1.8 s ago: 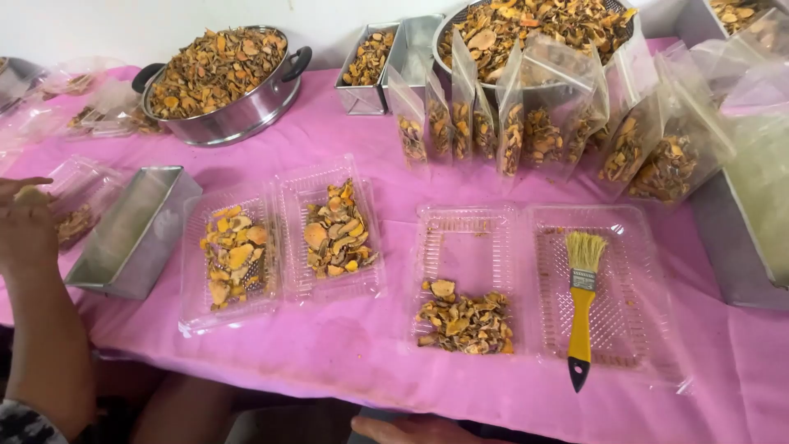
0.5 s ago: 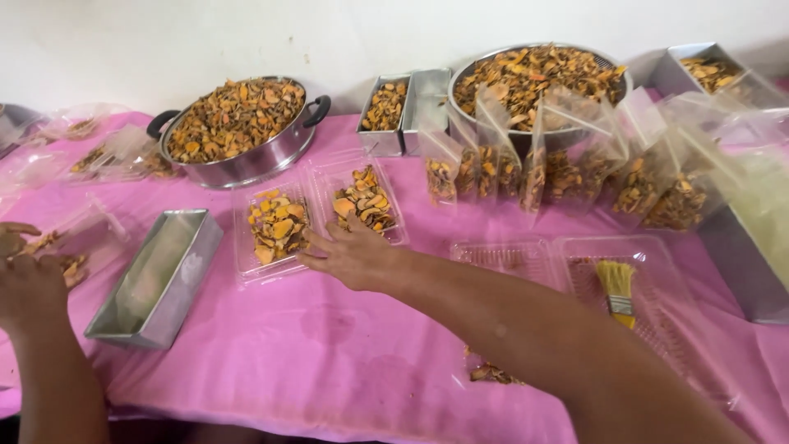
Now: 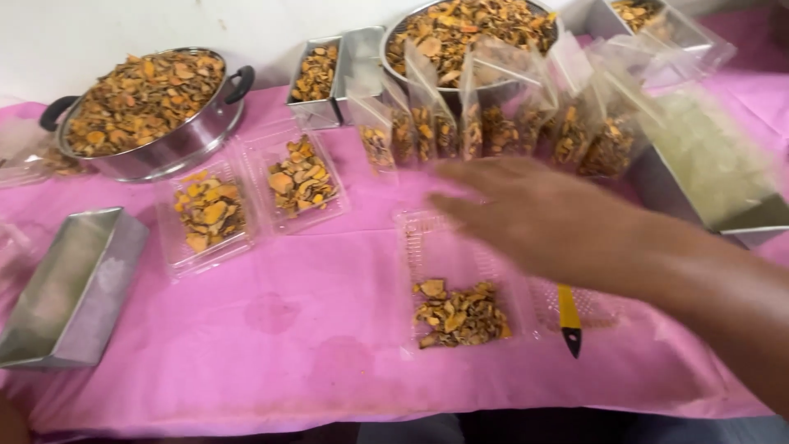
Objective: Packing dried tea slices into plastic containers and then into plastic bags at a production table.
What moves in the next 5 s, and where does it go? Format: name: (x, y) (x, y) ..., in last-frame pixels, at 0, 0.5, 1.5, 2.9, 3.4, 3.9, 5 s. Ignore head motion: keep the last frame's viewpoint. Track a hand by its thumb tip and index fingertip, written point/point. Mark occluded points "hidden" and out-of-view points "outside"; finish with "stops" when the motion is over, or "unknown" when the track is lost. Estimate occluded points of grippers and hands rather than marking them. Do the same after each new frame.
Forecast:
yellow-handled paintbrush: (568, 311) (568, 311) (504, 255) (560, 286) stops
clear zip-top plastic bag: hidden hidden hidden hidden outside (711, 134) (698, 140)
right hand: (484, 236)/(425, 204) (630, 320)/(571, 277) (565, 292)/(539, 267) (695, 192)/(720, 174) outside outside (729, 176)/(736, 156)

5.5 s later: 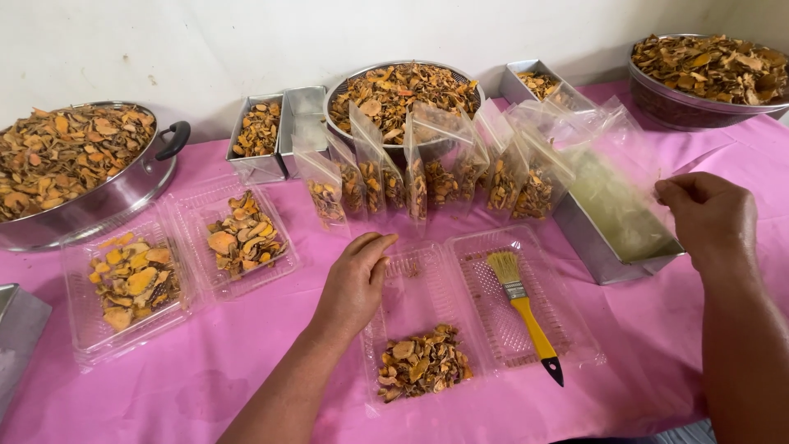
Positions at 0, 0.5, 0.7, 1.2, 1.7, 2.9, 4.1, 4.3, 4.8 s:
clear zip-top plastic bag: (610, 158) (502, 198) (418, 260) (403, 273) (398, 264) (454, 260) (432, 256) (405, 261) (395, 266)
left hand: (387, 261)/(394, 233) (412, 279)/(392, 197) (404, 306)/(375, 281) (377, 345)/(368, 186) (444, 332)/(366, 188) (418, 300)/(409, 213) (446, 336)/(397, 199) (427, 316)/(398, 209) (408, 307)/(387, 225)
right hand: (663, 184)/(661, 185) (571, 221)/(572, 225) (482, 254)/(476, 258) (437, 253)/(432, 258) (428, 258)/(421, 194) (445, 262)/(425, 241) (423, 270)/(397, 237) (389, 274)/(366, 247) (408, 263)/(407, 264)

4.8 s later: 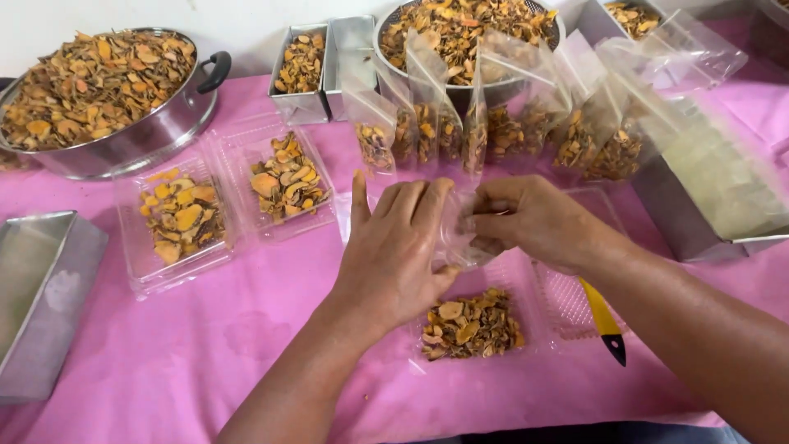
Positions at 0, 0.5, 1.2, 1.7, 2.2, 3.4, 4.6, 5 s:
clear zip-top plastic bag: (446, 228) (421, 247) (406, 235) (417, 240) (437, 232) (440, 198) (414, 197) (405, 211)
bunch of small dried tea slices: (471, 326) (471, 326) (452, 327) (460, 294) (465, 230) hidden hidden hidden
left hand: (456, 274)/(443, 181) (408, 288)/(419, 192) (402, 283)/(399, 194) (412, 286)/(406, 195) (435, 279)/(429, 189) (475, 250)/(426, 141) (463, 236)/(394, 132) (427, 251)/(399, 165)
right hand: (462, 227)/(460, 227) (505, 325)/(450, 301) (452, 327)/(439, 297) (471, 293)/(447, 290) (461, 227)/(462, 203) (458, 230)/(436, 230) (436, 216)/(418, 231) (496, 225)/(470, 202)

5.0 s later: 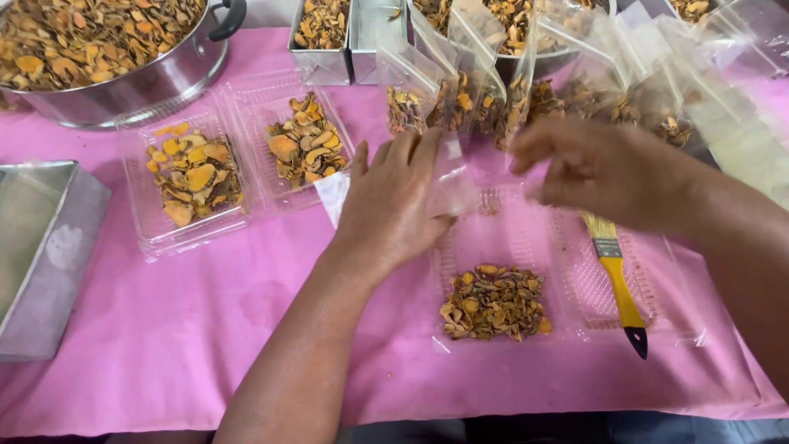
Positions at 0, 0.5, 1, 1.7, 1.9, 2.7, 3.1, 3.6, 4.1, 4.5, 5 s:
clear clamshell container with small tea slices: (555, 265) (555, 265) (555, 265) (555, 265) (555, 265) (555, 265) (555, 265) (555, 265) (555, 265) (543, 258) (540, 256)
clear zip-top plastic bag: (438, 183) (425, 197) (443, 199) (470, 180) (469, 147) (443, 164) (443, 180) (466, 204) (464, 185) (435, 136) (441, 143)
left hand: (455, 226)/(437, 132) (417, 237)/(435, 163) (445, 245)/(453, 156) (489, 220)/(458, 115) (499, 202)/(461, 95) (443, 208)/(442, 117) (447, 231)/(445, 129) (464, 244)/(477, 149) (487, 221)/(473, 119) (469, 179)/(404, 73) (468, 189)/(416, 78)
right hand: (537, 204)/(508, 178) (507, 299)/(482, 291) (517, 238)/(498, 226) (496, 164)/(483, 150) (535, 130)/(516, 108) (488, 301)/(463, 290) (511, 274)/(487, 253) (495, 213)/(476, 185) (503, 153)/(481, 149) (545, 243)/(533, 235) (546, 246)/(547, 259)

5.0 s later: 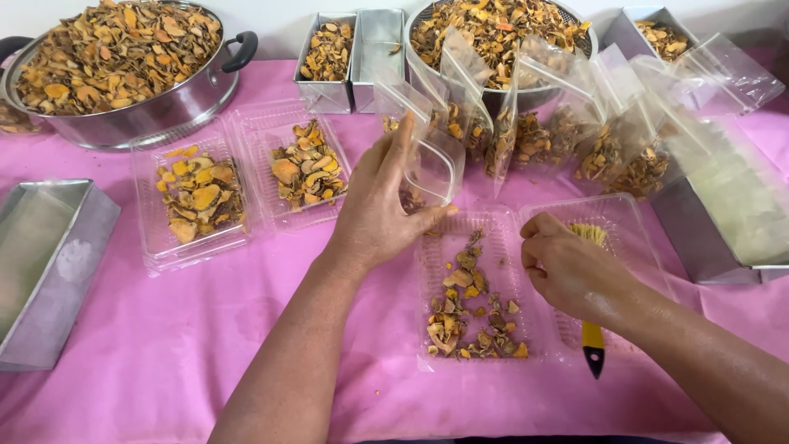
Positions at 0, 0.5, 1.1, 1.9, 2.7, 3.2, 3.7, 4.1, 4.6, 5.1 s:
clear zip-top plastic bag: (429, 170) (431, 172) (434, 176) (434, 176) (433, 178) (432, 170) (425, 177) (448, 192) (450, 203) (451, 206)
left hand: (456, 213)/(405, 112) (450, 216)/(415, 116) (454, 221)/(418, 120) (453, 219)/(418, 120) (456, 220)/(418, 116) (462, 208)/(398, 104) (444, 196)/(425, 118) (450, 232)/(448, 144) (456, 238)/(448, 136) (469, 240)/(451, 135)
right hand: (534, 269)/(535, 283) (543, 267)/(536, 272) (537, 280)/(536, 282) (540, 256)/(546, 262) (468, 258)/(429, 244) (490, 313)/(438, 299) (471, 329)/(435, 315) (489, 291)/(466, 271) (467, 194)/(469, 159) (477, 203)/(471, 169)

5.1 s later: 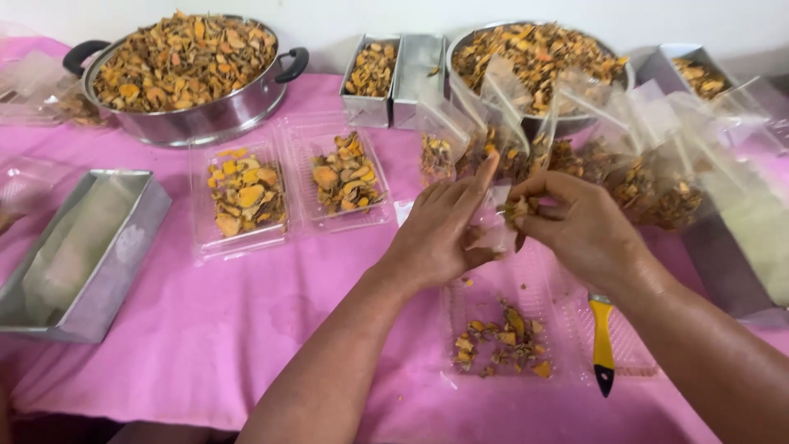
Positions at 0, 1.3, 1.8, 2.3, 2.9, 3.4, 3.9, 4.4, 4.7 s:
clear zip-top plastic bag: (487, 222) (476, 196) (437, 169) (484, 203) (490, 214) (448, 168) (455, 175) (458, 180) (464, 184)
left hand: (501, 257)/(494, 155) (504, 231)/(452, 123) (462, 184)/(385, 99) (490, 244)/(486, 149) (503, 249)/(495, 158) (486, 199)/(398, 103) (493, 200)/(412, 108) (494, 206)/(417, 114) (499, 215)/(430, 118)
right hand: (513, 221)/(510, 188) (509, 278)/(509, 286) (537, 348)/(479, 352) (518, 341)/(483, 341) (505, 218)/(494, 202) (536, 189)/(519, 176) (478, 305)/(471, 304) (502, 333)/(474, 332) (503, 356)/(462, 336)

